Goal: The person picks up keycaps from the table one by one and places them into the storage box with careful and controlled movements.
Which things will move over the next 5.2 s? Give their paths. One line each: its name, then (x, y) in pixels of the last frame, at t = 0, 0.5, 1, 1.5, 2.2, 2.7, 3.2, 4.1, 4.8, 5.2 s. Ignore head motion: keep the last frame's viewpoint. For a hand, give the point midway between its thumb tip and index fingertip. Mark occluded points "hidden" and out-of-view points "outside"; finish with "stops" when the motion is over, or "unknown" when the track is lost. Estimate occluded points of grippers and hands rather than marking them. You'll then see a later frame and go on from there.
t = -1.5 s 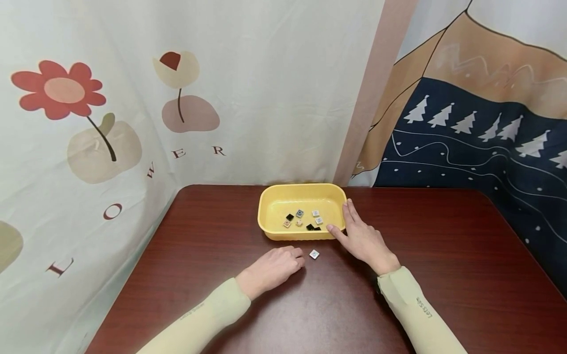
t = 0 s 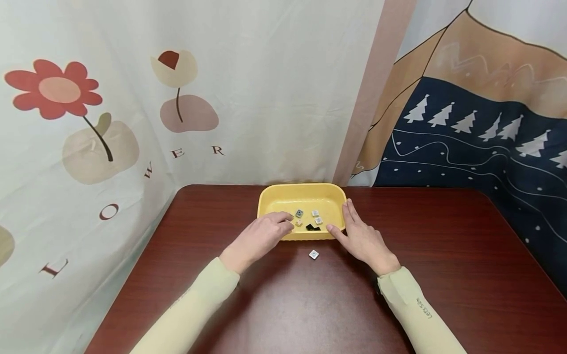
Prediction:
left hand: (282, 232) (281, 218) (277, 215) (274, 214) (281, 200) (274, 205) (270, 211) (269, 214) unknown
right hand: (329, 215) (330, 215) (330, 215) (329, 215) (330, 215) (329, 215) (329, 215) (330, 215) (331, 215) (315, 228)

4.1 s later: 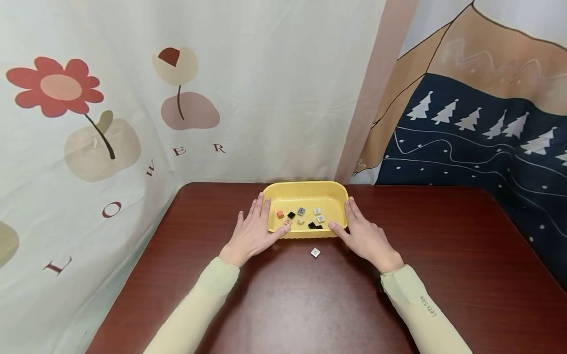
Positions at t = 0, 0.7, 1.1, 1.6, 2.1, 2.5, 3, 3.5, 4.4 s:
white keycap: (315, 253) (315, 253) (315, 253) (315, 253) hidden hidden hidden hidden (321, 218)
right hand: (332, 213) (332, 213) (316, 226) (298, 253) (299, 264) (305, 266) (314, 269) (312, 260) (311, 219)

